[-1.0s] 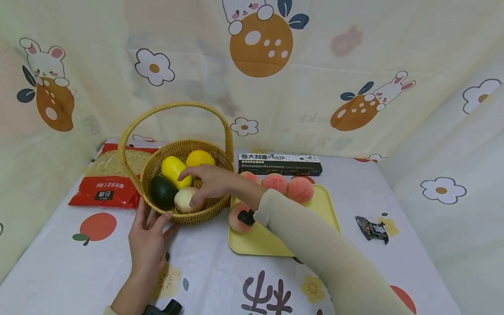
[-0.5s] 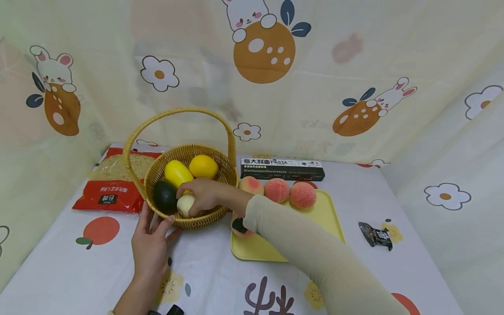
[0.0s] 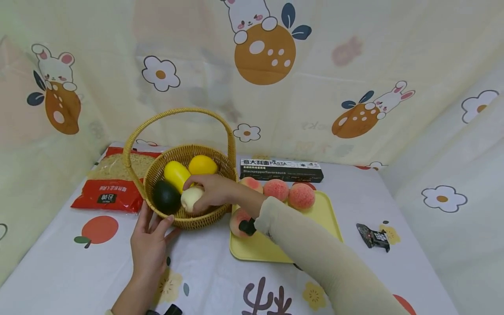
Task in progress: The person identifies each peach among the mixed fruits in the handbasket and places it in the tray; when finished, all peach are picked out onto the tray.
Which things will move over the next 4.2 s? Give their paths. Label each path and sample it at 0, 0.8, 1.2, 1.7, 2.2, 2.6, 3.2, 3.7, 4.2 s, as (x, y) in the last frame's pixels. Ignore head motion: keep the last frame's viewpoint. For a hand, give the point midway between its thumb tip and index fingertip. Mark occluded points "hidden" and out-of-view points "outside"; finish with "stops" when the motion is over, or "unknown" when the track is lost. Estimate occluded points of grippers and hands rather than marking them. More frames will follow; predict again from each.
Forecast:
pale cream peach: (193, 200) (231, 182) (267, 182) (297, 189) (295, 204) (284, 213) (275, 221) stops
right hand: (199, 200) (238, 177) (275, 175) (303, 182) (298, 201) (285, 211) (276, 220) (278, 218) (284, 217)

